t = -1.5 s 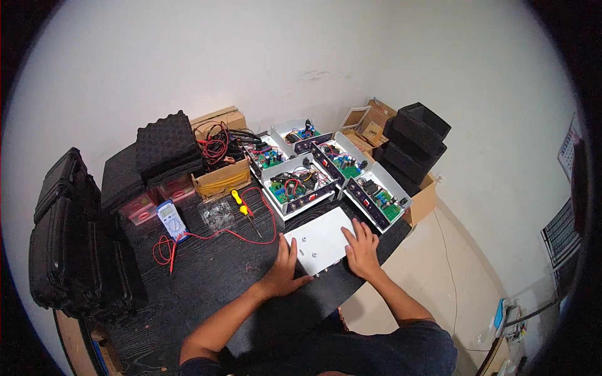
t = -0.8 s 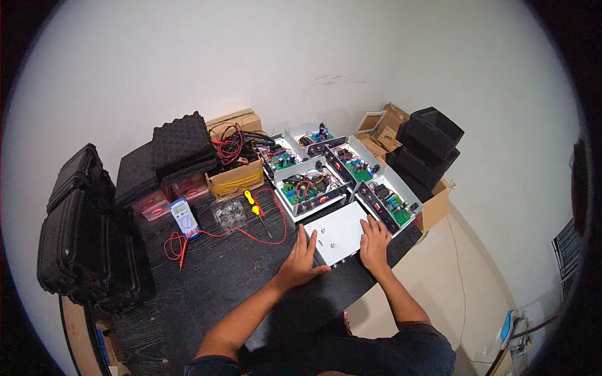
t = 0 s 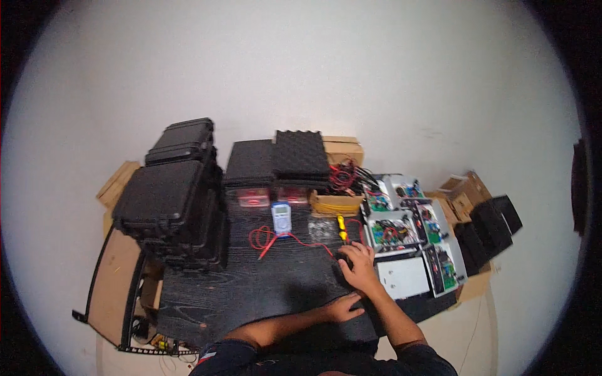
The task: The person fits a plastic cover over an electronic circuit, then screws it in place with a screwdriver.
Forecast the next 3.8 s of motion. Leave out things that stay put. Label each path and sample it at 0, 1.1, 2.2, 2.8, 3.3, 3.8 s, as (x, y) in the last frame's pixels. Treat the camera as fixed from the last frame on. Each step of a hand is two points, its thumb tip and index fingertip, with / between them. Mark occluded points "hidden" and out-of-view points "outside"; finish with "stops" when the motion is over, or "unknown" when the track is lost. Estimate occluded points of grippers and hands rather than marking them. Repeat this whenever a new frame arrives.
black hard plastic case: (162, 196) (148, 237) (216, 314) (298, 292) (300, 273) (299, 271)
left hand: (362, 307)/(366, 289) (106, 246)/(105, 241) (197, 335)/(174, 312) (269, 335)/(261, 292) (272, 318)/(279, 284) (271, 326)/(279, 298)
right hand: (340, 262)/(341, 250) (184, 255)/(170, 230) (259, 323)/(250, 309) (330, 328)/(328, 296) (327, 304)/(311, 286) (327, 320)/(312, 296)

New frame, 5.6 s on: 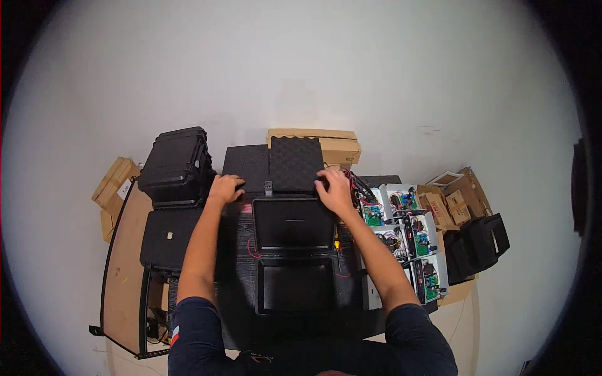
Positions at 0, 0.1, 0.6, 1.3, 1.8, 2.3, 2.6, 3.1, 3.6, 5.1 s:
flat black foam sheet: (246, 165) (246, 163) (263, 205) (299, 286) stops
black egg-crate foam sheet: (296, 163) (296, 162) (307, 161) (284, 173) (296, 225) stops
black foam frame insert: (487, 237) (487, 237) (487, 237) (487, 237) (487, 237) (487, 237) (487, 237) (487, 237) (487, 237) (404, 212)
left hand: (242, 189)/(243, 180) (239, 180)/(239, 175) (220, 227)/(229, 224) (293, 299)/(286, 279) (299, 309)/(301, 289) (293, 294)/(296, 279) (279, 256)/(275, 233) (280, 277)/(275, 250) (270, 275)/(265, 251) (291, 279)/(283, 254)
right hand: (317, 184)/(321, 175) (304, 187)/(309, 174) (311, 185)/(312, 176) (339, 184)/(338, 175) (331, 238)/(325, 232) (314, 248)/(307, 233) (313, 262)/(308, 241) (311, 290)/(302, 267) (387, 256)/(399, 240) (375, 256)/(376, 243)

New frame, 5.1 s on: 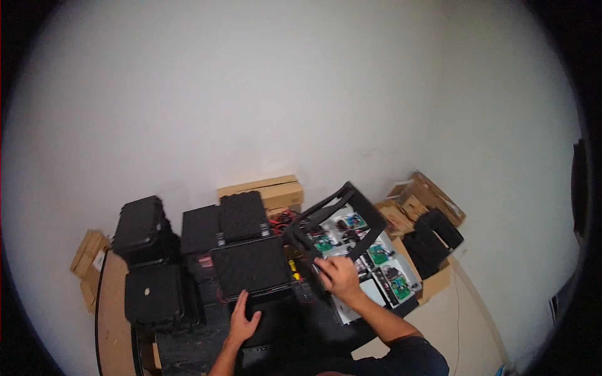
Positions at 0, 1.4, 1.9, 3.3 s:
black foam frame insert: (335, 228) (270, 320) stops
left hand: (259, 313)/(246, 292) (244, 317)/(225, 303) (252, 329)/(233, 312) (255, 328)/(240, 308)
right hand: (321, 272)/(316, 260) (296, 308)/(289, 293) (297, 316)/(293, 298) (290, 314)/(288, 291)

